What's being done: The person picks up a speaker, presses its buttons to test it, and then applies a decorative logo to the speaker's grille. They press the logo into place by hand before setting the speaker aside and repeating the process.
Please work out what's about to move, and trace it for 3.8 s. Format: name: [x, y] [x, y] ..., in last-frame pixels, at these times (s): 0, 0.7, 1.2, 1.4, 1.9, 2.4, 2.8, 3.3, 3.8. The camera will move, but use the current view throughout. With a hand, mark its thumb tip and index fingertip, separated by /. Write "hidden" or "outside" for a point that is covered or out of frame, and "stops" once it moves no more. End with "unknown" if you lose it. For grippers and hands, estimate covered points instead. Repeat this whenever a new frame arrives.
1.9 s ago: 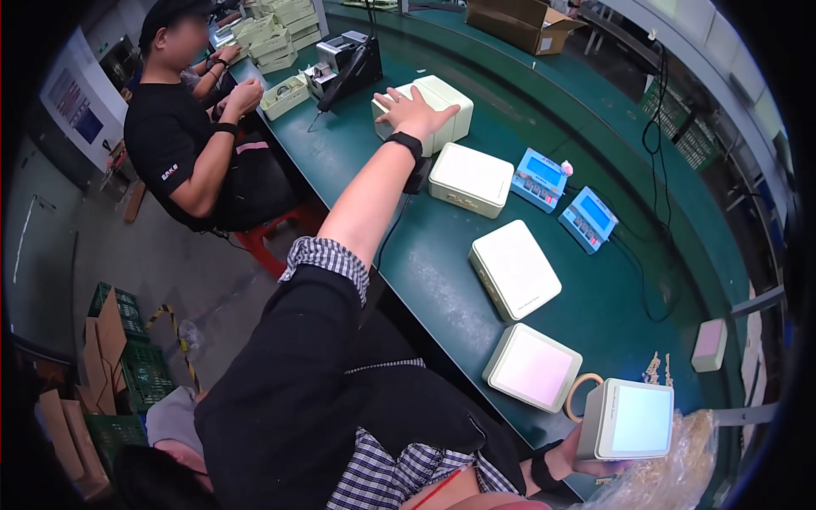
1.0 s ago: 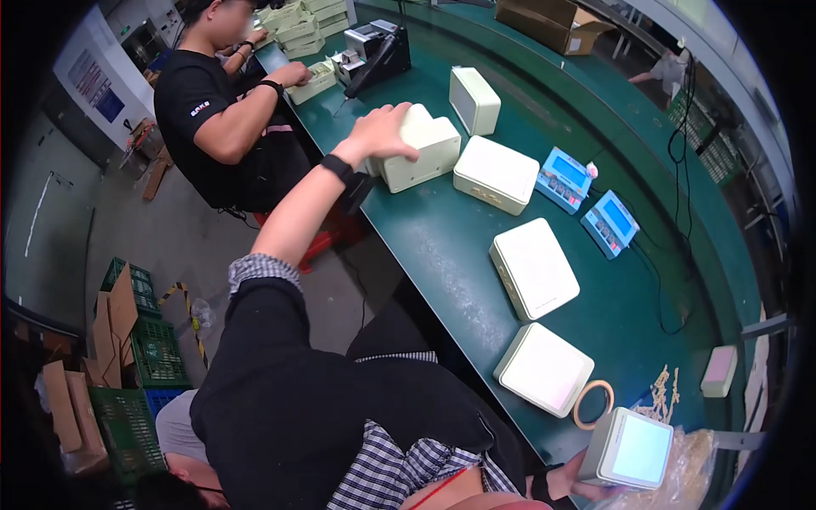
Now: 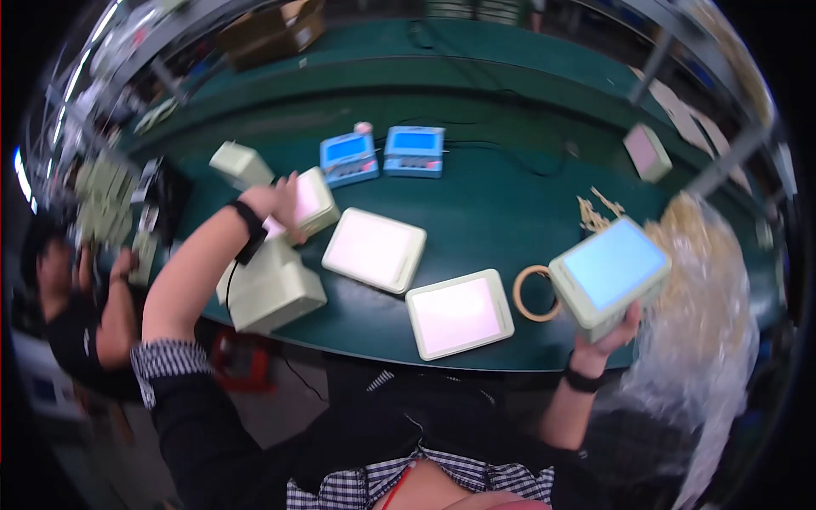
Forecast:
pale green speaker: [609, 274] [601, 138] [613, 139] [619, 145] stops
pale green speaker: [306, 204] [307, 206] [302, 204] [299, 193] [402, 264] [413, 292] [414, 291] [429, 292] [548, 269]
left hand: [303, 244]/[295, 171] [295, 247]/[292, 172] [288, 242]/[292, 173] [283, 224]/[298, 152] [374, 263]/[415, 261] [389, 291]/[425, 305] [390, 288]/[428, 303] [396, 293]/[435, 280] [395, 278]/[375, 230]
right hand: [636, 300]/[624, 267] [605, 123]/[611, 130] [612, 131]/[624, 126] [593, 143]/[587, 125] [427, 281]/[383, 243] [445, 328]/[402, 270] [448, 305]/[404, 272] [485, 324]/[432, 277] [590, 310]/[550, 277]

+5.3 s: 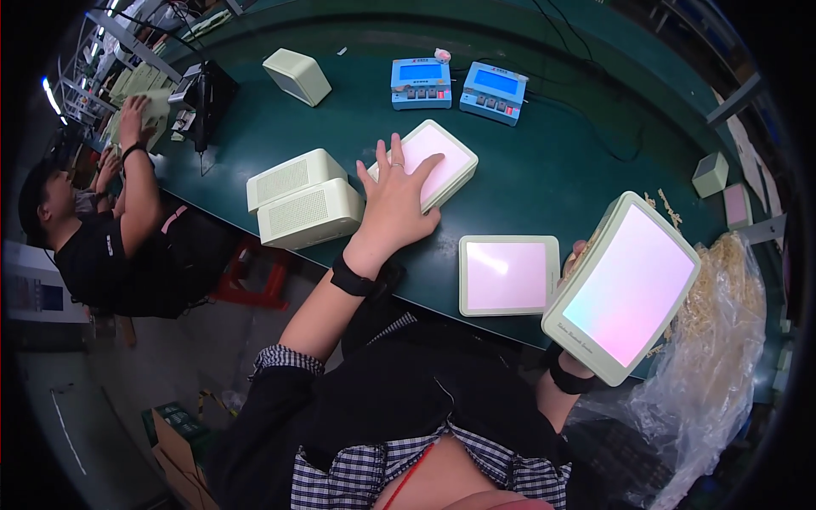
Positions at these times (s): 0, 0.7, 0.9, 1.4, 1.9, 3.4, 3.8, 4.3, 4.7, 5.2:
pale green speaker: [622, 287] [614, 282] [616, 285] [613, 281] [619, 275] [630, 248] [688, 194] [667, 126] [674, 132] [685, 141]
left hand: [431, 209]/[434, 156] [424, 209]/[425, 152] [424, 206]/[427, 151] [428, 206]/[421, 146] [419, 218]/[420, 146] [411, 209]/[420, 146] [434, 204]/[403, 132] [430, 204]/[408, 138] [457, 199]/[435, 139] [464, 194]/[436, 136]
right hand: [647, 293]/[609, 234] [641, 287]/[602, 236] [645, 295]/[608, 236] [641, 293]/[606, 237] [643, 287]/[613, 236] [660, 300]/[637, 240] [716, 220]/[703, 200] [671, 125]/[684, 135] [683, 138]/[702, 128] [689, 129]/[714, 120]

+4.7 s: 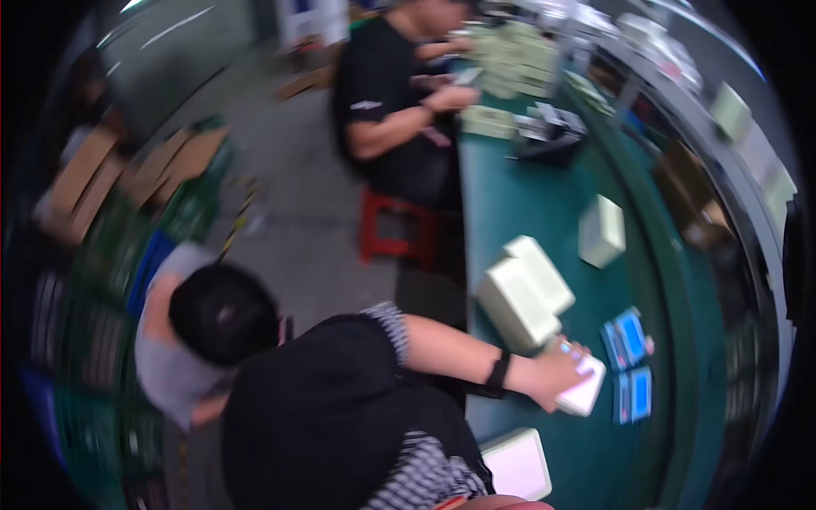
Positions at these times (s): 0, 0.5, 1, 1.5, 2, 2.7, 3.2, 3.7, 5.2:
pale green speaker: [576, 380] [571, 371] [589, 366] [627, 416] [655, 387] outside outside outside outside
pale green speaker: [514, 306] [514, 306] [514, 306] [514, 306] [514, 306] [521, 315] [518, 314] [560, 396] [554, 405]
pale green speaker: [542, 273] [542, 273] [542, 273] [542, 273] [542, 273] [544, 291] [543, 293] [590, 378] [581, 373]
gold script logo: hidden hidden hidden hidden hidden hidden hidden outside [600, 405]
left hand: [550, 403]/[590, 367] [555, 407]/[591, 367] [545, 412]/[580, 375] [568, 428]/[593, 388] [596, 435]/[613, 404] [498, 308]/[563, 268] [499, 312]/[562, 276] [543, 392]/[608, 367] [585, 397]/[604, 394]

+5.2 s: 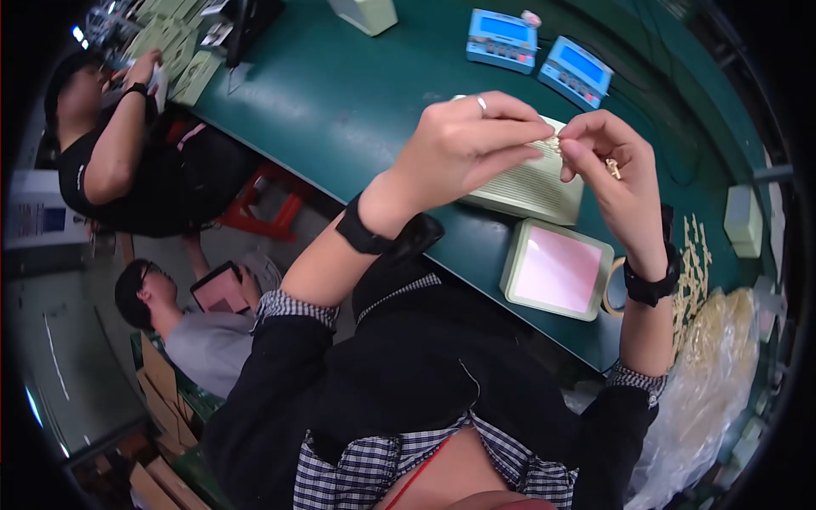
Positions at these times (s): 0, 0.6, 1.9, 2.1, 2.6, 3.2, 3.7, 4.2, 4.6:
gold script logo: [553, 143] hidden [523, 120] [521, 124] [503, 126] [486, 129] [483, 126] [488, 123] [522, 136]
left hand: [526, 153]/[541, 130] [480, 118]/[474, 108] [433, 131]/[432, 123] [436, 137]/[437, 130] [438, 128]/[437, 119] [472, 115]/[471, 107] [475, 113]/[475, 110] [483, 118]/[477, 112] [501, 125]/[489, 103]
right hand: [564, 149]/[557, 136] [536, 120]/[527, 109] [531, 126]/[520, 113] [530, 133]/[517, 121] [523, 148]/[511, 131] [505, 118]/[506, 109] [501, 130]/[505, 125] [505, 128]/[517, 117] [539, 151]/[593, 82]

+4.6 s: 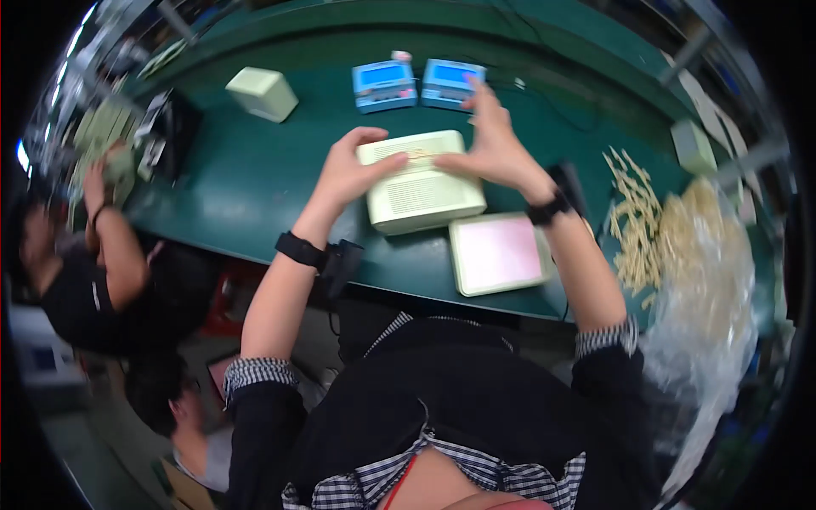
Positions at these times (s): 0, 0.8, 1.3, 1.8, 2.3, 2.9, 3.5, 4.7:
left hand: [399, 156]/[386, 142] [322, 141]/[319, 132] [313, 161]/[311, 154] [392, 179]/[350, 140] [419, 191]/[356, 145] [479, 113]/[464, 108] [403, 170]/[357, 122] [408, 178]/[351, 167]
right hand: [438, 163]/[459, 86] [436, 190]/[424, 185] [433, 195]/[423, 190] [443, 213]/[434, 197] [433, 181]/[452, 134] [426, 188]/[446, 140] [429, 184]/[445, 137] [434, 179]/[450, 134]

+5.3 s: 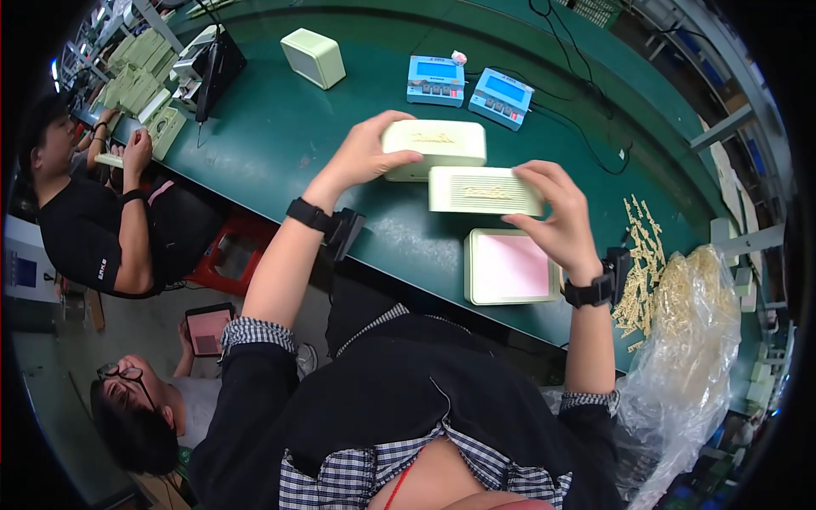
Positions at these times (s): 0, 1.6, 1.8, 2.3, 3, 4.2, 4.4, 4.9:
pale green speaker: [486, 191] [572, 184] [571, 184] [577, 187] [563, 199] [554, 200] stops
pale green speaker: [435, 144] [386, 168] [387, 170] [396, 170] [400, 169] [374, 168] stops
pale green speaker: [312, 59] [312, 59] [312, 59] [312, 59] [312, 59] [309, 60] [308, 62] [469, 247]
left hand: [417, 152]/[412, 120] [365, 203]/[380, 134] [375, 199]/[389, 134] [382, 197]/[396, 132] [386, 200]/[400, 134] [303, 59]/[331, 34] [292, 62]/[311, 34] [438, 253]/[491, 199]
right hand: [515, 217]/[517, 166] [574, 212]/[583, 155] [577, 215]/[586, 157] [582, 218]/[588, 158] [573, 232]/[575, 166] [565, 280]/[589, 250] [569, 282]/[592, 259] [617, 269]/[623, 268]

